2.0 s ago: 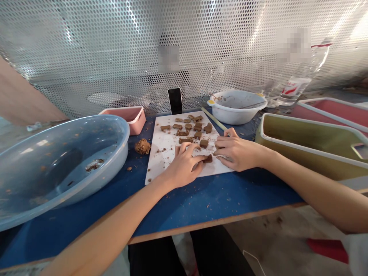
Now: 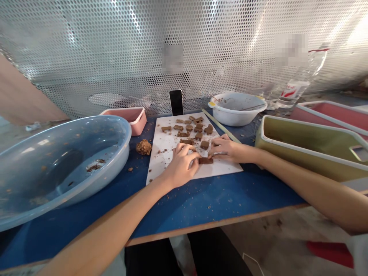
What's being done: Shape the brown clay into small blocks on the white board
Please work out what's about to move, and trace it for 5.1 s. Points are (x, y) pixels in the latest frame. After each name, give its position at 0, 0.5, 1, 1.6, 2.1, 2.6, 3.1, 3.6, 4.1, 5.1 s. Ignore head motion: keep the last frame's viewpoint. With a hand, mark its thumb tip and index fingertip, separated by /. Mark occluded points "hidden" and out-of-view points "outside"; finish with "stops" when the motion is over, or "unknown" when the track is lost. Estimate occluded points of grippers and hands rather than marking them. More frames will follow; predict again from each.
right hand: (212, 156)/(208, 158) (211, 155)/(206, 154) (211, 157)/(207, 157) (211, 156)/(208, 158) (208, 158)/(214, 155) stops

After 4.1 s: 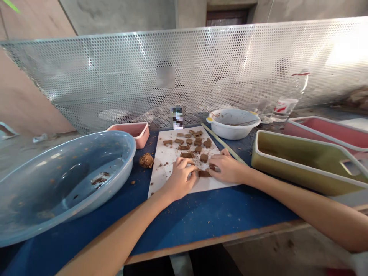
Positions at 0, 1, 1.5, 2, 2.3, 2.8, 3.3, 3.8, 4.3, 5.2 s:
left hand: (193, 171)/(199, 173) (194, 172)/(199, 173) (194, 172)/(199, 173) (194, 172)/(198, 173) (193, 172)/(199, 173) (194, 172)/(199, 174) (194, 172)/(199, 174) (194, 172)/(199, 174) (200, 177)/(206, 173) (203, 176)/(208, 171)

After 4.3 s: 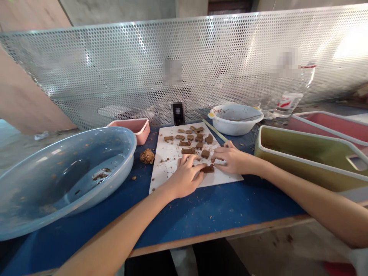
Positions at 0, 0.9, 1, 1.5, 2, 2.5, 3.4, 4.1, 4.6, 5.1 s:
left hand: (202, 173)/(207, 168) (205, 172)/(209, 167) (205, 172)/(210, 167) (205, 173)/(211, 167) (203, 170)/(207, 168) (201, 169)/(207, 168) (200, 168)/(206, 169) (193, 164)/(201, 162) (193, 164)/(200, 164) (197, 166)/(199, 168)

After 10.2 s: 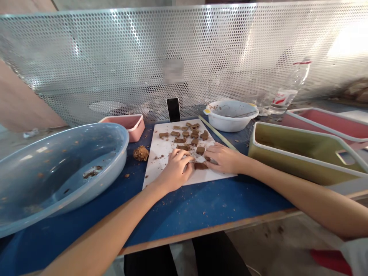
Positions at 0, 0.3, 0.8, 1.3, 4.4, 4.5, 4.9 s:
left hand: (190, 163)/(195, 163) (188, 162)/(194, 163) (189, 162)/(194, 164) (200, 171)/(205, 166) (197, 168)/(205, 165) stops
right hand: (204, 163)/(207, 162) (204, 161)/(207, 162) (206, 158)/(204, 158) (215, 159)/(224, 167) unknown

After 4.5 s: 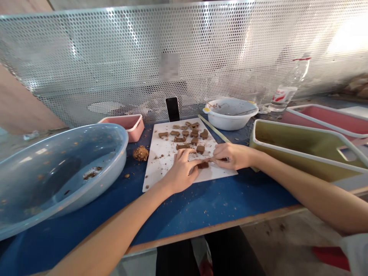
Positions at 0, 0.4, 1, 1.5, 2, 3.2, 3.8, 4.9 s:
left hand: (197, 167)/(204, 164) (196, 167)/(204, 165) (196, 166)/(203, 164) (193, 164)/(200, 161) stops
right hand: (213, 162)/(222, 168) (214, 162)/(227, 167) (214, 161)/(222, 167) (209, 155)/(214, 158) (206, 161)/(211, 162) (208, 163)/(204, 162) stops

